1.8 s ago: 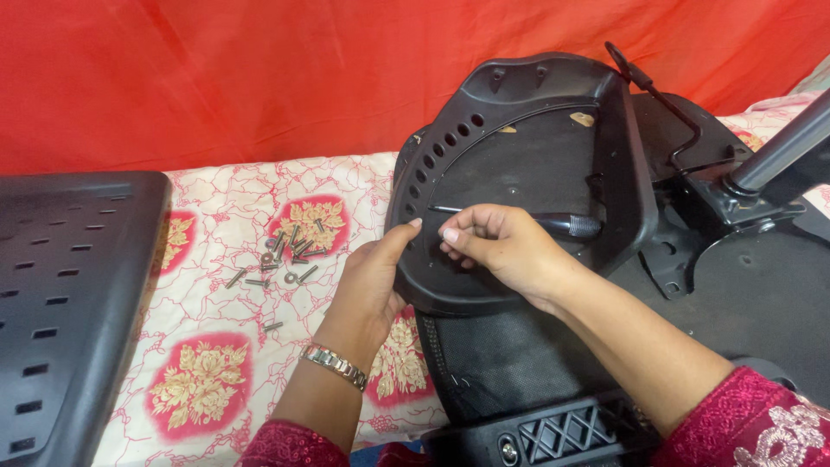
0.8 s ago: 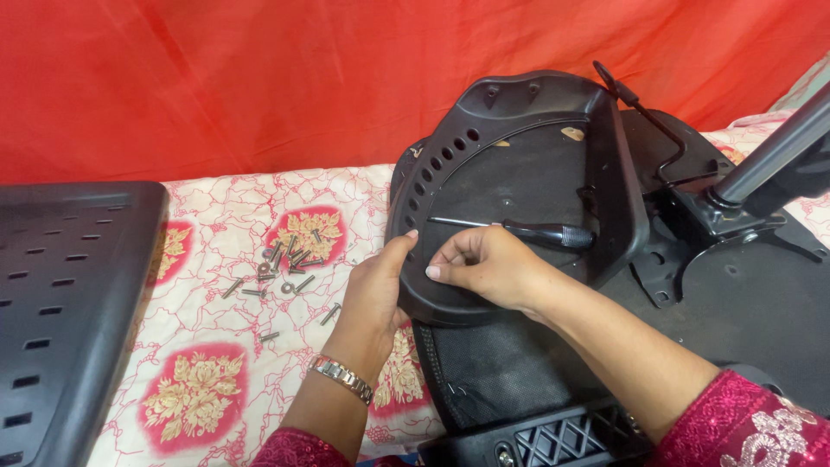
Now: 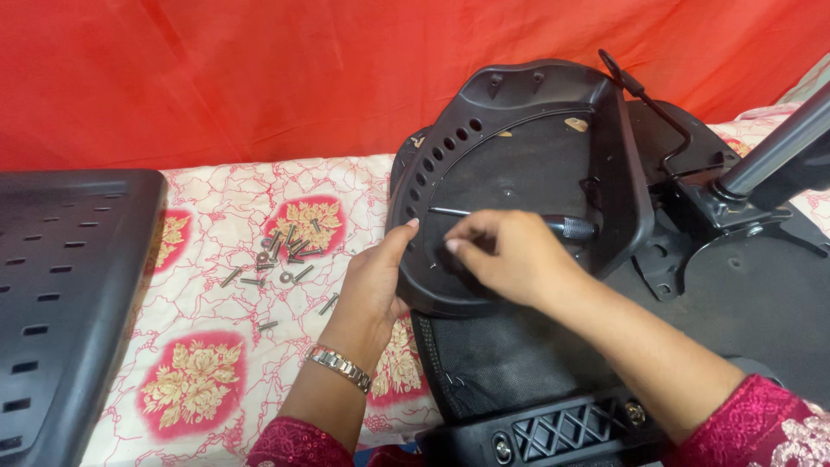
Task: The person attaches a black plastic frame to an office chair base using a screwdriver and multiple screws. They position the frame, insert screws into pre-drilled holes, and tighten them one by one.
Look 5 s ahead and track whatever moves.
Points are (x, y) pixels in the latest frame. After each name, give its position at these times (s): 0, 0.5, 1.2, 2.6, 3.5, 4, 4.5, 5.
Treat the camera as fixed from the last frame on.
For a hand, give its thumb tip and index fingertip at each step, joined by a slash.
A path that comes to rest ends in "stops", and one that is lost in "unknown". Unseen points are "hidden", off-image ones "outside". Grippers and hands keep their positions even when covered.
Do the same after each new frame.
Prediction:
black-handled screwdriver: (542, 223) (514, 226) (527, 184) (538, 202) (534, 204) (535, 201) (535, 193) (532, 177)
left hand: (410, 225)/(424, 236) (409, 227)/(422, 237) (408, 226)/(422, 237) (410, 225)/(422, 235) (422, 257)/(427, 245) (421, 259)/(423, 246) (419, 259)/(424, 247) (419, 251)/(427, 242)
right hand: (454, 248)/(452, 239) (533, 240)/(520, 216) (540, 158)/(552, 125) (557, 160)/(555, 169) (552, 164)/(549, 173) (555, 161)/(555, 168) (544, 165)/(560, 153) (511, 192)/(536, 138)

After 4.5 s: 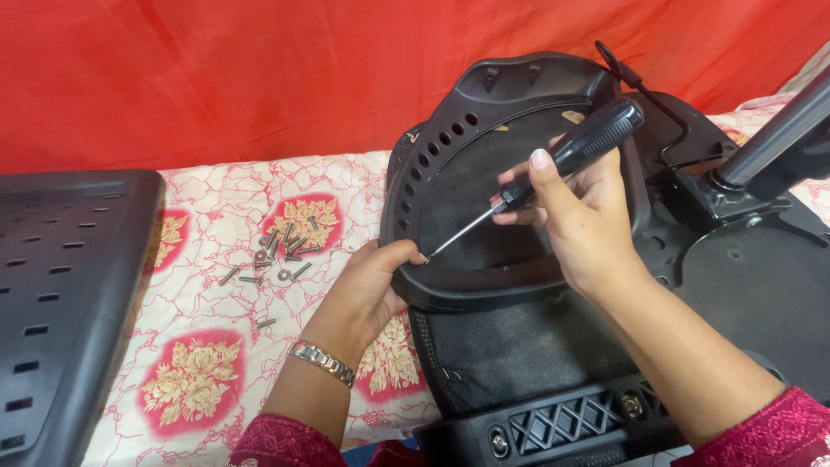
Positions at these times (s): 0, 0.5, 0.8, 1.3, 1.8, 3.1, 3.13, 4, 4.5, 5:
black-handled screwdriver: (529, 183) (523, 167) (516, 160) (502, 149) (500, 157) (504, 157) (503, 158) (497, 155) stops
right hand: (540, 156)/(557, 144) (507, 184)/(531, 129) (488, 168)/(522, 117) (478, 179)/(492, 137) (465, 187)/(485, 141) (471, 186)/(487, 139) (473, 185)/(491, 135) (463, 183)/(490, 132) (467, 199)/(468, 137) (466, 194)/(482, 142)

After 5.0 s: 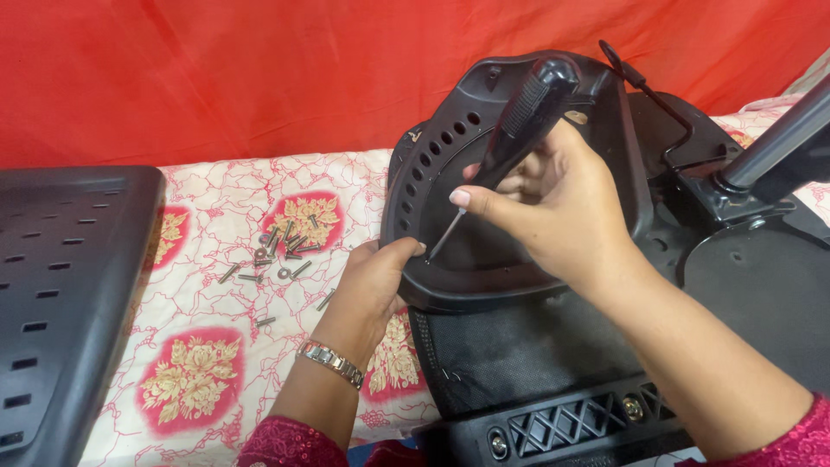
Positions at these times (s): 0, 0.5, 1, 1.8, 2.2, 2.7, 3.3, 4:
black plastic armrest frame: (517, 182) (515, 181) (517, 182) (520, 181) (520, 181) (520, 181) (523, 182) (541, 188)
black-handled screwdriver: (497, 161) (499, 158) (502, 164) (502, 209) stops
small metal screw: hidden hidden hidden hidden (370, 186) (449, 173) (475, 191) (474, 177)
left hand: (418, 241)/(424, 241) (416, 244)/(423, 243) (380, 216)/(410, 241) (351, 251)/(348, 249) (374, 193)/(365, 192) (443, 180)/(437, 176) (417, 160)/(405, 163) (441, 164)/(453, 176)
right hand: (469, 195)/(485, 143) (467, 193)/(485, 150) (517, 181)/(513, 149) (520, 219)/(499, 198) (483, 197)/(483, 181) (464, 170)/(447, 168) (488, 190)/(481, 188) (484, 179)/(474, 177)

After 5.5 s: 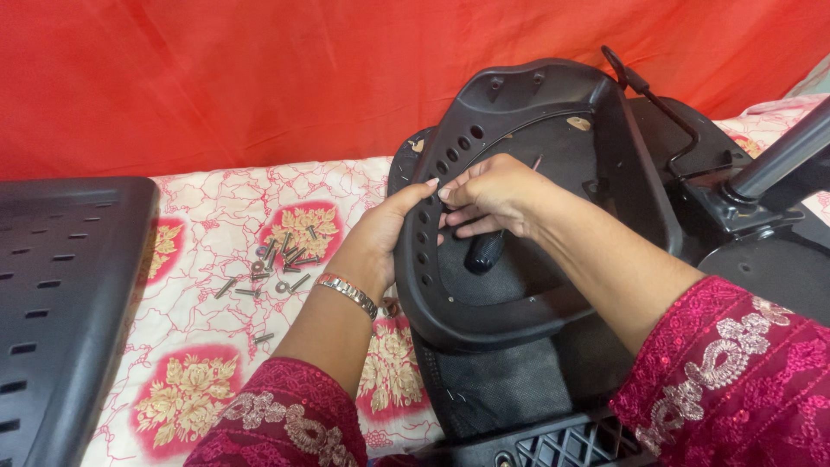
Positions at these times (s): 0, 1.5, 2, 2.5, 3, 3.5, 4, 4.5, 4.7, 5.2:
black-handled screwdriver: (499, 226) (505, 220) (560, 154) (547, 136) (541, 135) (526, 113) (507, 99) (504, 98) (500, 90) (512, 101)
right hand: (442, 197)/(443, 199) (537, 227)/(499, 214) (577, 122)/(571, 129) (559, 110)/(564, 117) (547, 113)/(556, 115) (515, 112)/(530, 91) (495, 119)/(503, 80) (472, 113)/(509, 71) (477, 130)/(490, 75) (485, 115)/(520, 83)

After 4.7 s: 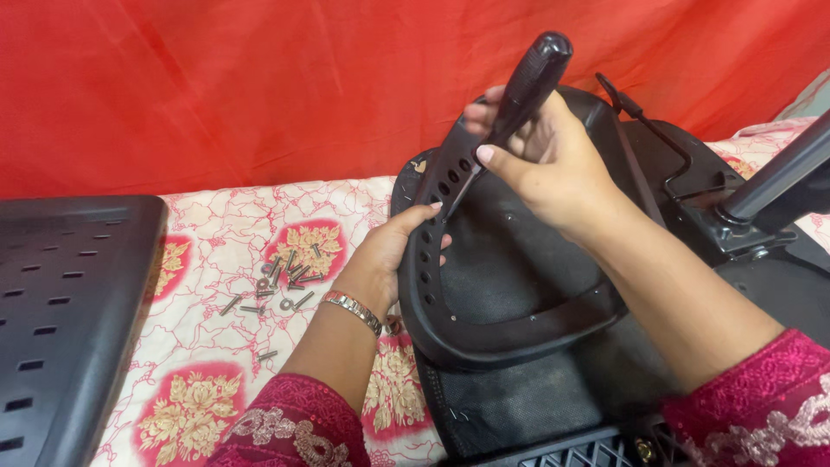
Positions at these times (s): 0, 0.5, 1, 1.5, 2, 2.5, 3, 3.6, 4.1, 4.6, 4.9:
black-handled screwdriver: (503, 126) (515, 134) (522, 136) (511, 134) (518, 136) (501, 129) (495, 135) (508, 132) (507, 134) (550, 148) (510, 241)
left hand: (436, 205)/(442, 222) (439, 207)/(443, 223) (438, 209)/(443, 222) (438, 208)/(443, 222) (437, 208)/(442, 225) (437, 209)/(442, 225) (440, 206)/(445, 220) (439, 207)/(442, 223) (439, 208)/(443, 224) (437, 208)/(444, 224) (437, 221)/(407, 262)
right hand: (480, 157)/(493, 106) (487, 141)/(521, 111) (501, 146)/(521, 111) (486, 156)/(507, 118) (491, 147)/(516, 120) (483, 151)/(492, 104) (469, 161)/(481, 120) (484, 154)/(502, 119) (494, 163)/(498, 116) (518, 162)/(549, 137) (518, 259)/(495, 236)

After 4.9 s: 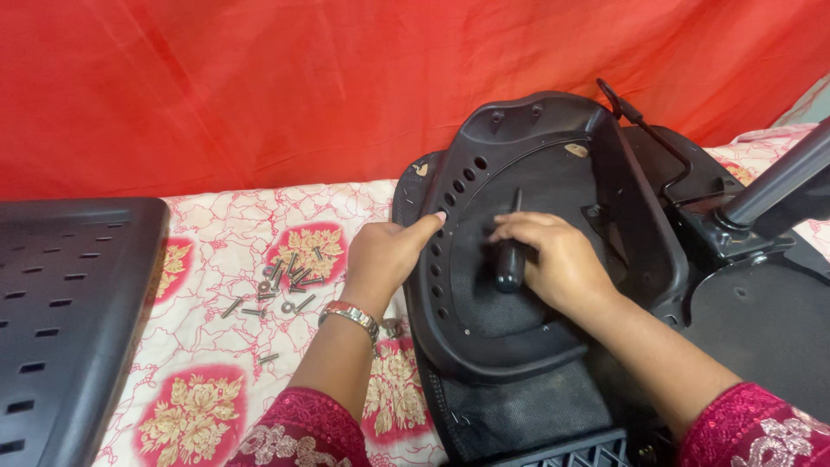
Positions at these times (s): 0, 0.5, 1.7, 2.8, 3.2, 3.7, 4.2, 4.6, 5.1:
black plastic armrest frame: (545, 236) (550, 236) (550, 236) (545, 254) (532, 289) (550, 302) stops
black-handled screwdriver: (512, 244) (510, 254) (515, 262) stops
small metal screw: hidden hidden (499, 191) (599, 184) (583, 196) (574, 184) (484, 227) (468, 245) (462, 248)
left hand: (439, 223)/(409, 263) (352, 256)/(345, 247) (485, 205)/(487, 183) (456, 193)/(460, 195) (433, 179)/(443, 193) (447, 236)/(446, 235) (452, 240)/(454, 240) stops
right hand: (520, 261)/(497, 239) (529, 268)/(494, 248) (515, 192)/(507, 188) (603, 191)/(606, 182) (593, 203)/(592, 196) (579, 190)/(584, 182) (485, 230)/(483, 233) (472, 246)/(469, 248) (468, 251)/(468, 248)

